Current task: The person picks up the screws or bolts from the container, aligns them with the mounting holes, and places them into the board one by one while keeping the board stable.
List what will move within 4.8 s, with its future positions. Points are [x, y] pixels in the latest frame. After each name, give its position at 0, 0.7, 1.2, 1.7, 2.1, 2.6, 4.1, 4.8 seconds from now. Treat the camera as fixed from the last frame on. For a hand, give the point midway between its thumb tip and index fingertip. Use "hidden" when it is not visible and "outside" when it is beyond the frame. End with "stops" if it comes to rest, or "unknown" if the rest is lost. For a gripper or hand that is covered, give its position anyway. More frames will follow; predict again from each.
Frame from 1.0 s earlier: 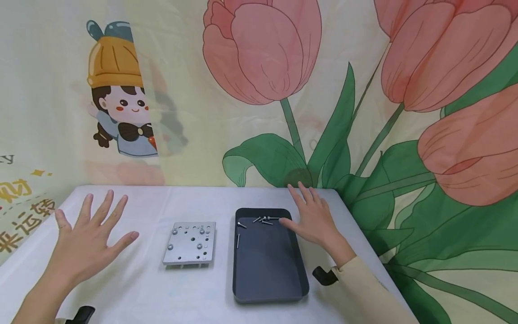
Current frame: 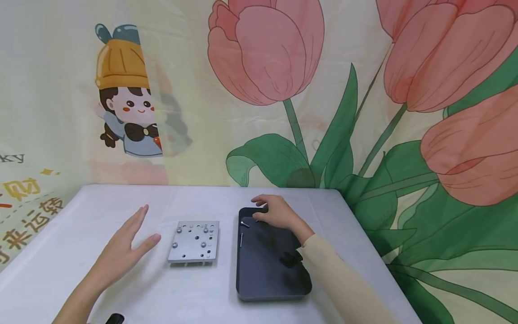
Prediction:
silver socket-head bolt: [245, 224] [245, 224] [245, 224] [244, 222] [245, 222] [246, 220] [246, 213] [235, 212]
left hand: [149, 220] [171, 239] [179, 242] [177, 244] stops
right hand: [250, 209] [241, 220] [241, 222] [241, 225] [242, 225] [243, 223] [242, 215] [231, 214]

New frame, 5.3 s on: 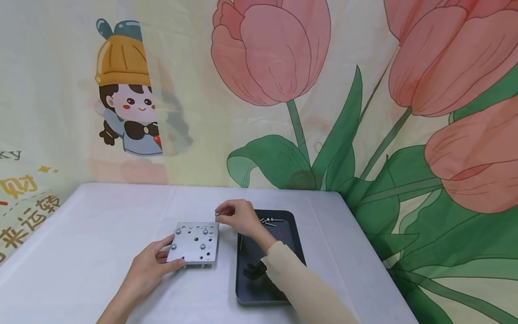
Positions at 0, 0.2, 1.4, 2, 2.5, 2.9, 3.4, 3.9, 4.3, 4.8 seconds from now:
silver socket-head bolt: [217, 215] [209, 216] [183, 221] [184, 224] stops
right hand: [213, 217] [205, 218] [179, 223] [181, 226] [225, 211] [264, 215] [267, 225] [265, 229] [265, 233] [259, 227]

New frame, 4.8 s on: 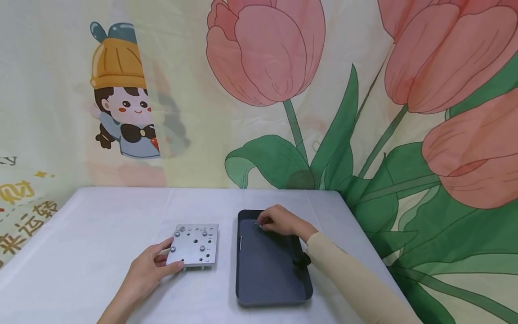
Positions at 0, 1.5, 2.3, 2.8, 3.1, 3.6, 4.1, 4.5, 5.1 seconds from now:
slim silver screw: [261, 226] [211, 220] [199, 224] [197, 225] stops
right hand: [257, 228] [207, 219] [195, 223] [194, 225] [193, 226] [193, 228] [224, 217] [264, 215] [270, 223]

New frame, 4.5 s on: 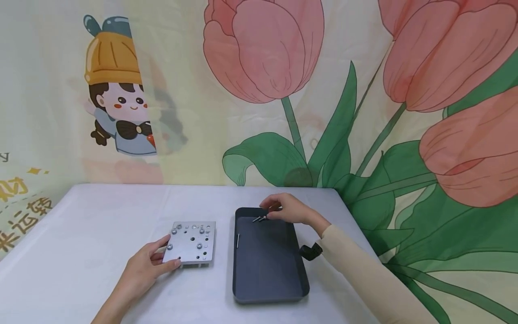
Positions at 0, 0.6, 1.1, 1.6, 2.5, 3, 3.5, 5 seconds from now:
silver socket-head bolt: [273, 217] [273, 217] [270, 219] [269, 221] [266, 222] [261, 220] [251, 216] [210, 218]
right hand: [261, 213] [268, 221] [268, 223] [267, 223] [266, 225] [259, 223] [248, 219] [207, 220]

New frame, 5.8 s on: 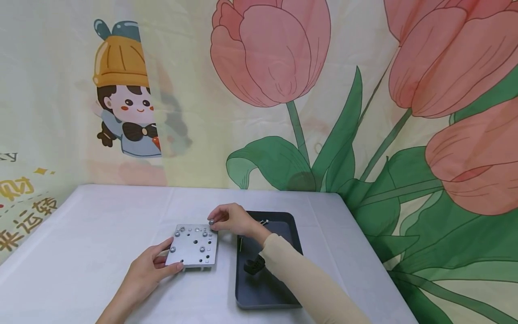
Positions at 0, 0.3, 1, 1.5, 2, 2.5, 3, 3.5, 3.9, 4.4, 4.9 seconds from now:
silver socket-head bolt: [265, 222] [265, 222] [265, 222] [265, 222] [265, 222] [265, 222] [267, 228] [266, 232] [265, 233] [265, 231] [260, 229]
right hand: [208, 225] [207, 226] [221, 218] [255, 215] [265, 220] [264, 224] [266, 229] [265, 233] [265, 234] [264, 231] [257, 230]

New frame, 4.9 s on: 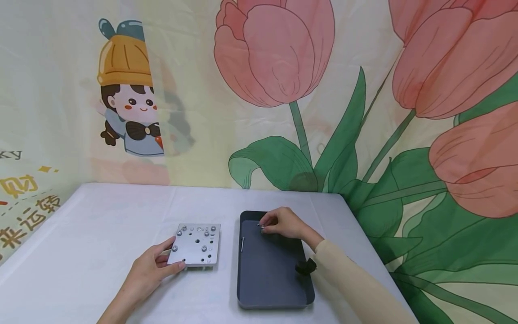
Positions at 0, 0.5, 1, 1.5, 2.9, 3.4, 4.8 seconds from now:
silver socket-head bolt: [262, 229] [247, 225] [229, 226] [217, 229] [211, 239] stops
right hand: [259, 230] [244, 226] [225, 228] [214, 232] [208, 242] [210, 241] [262, 222]

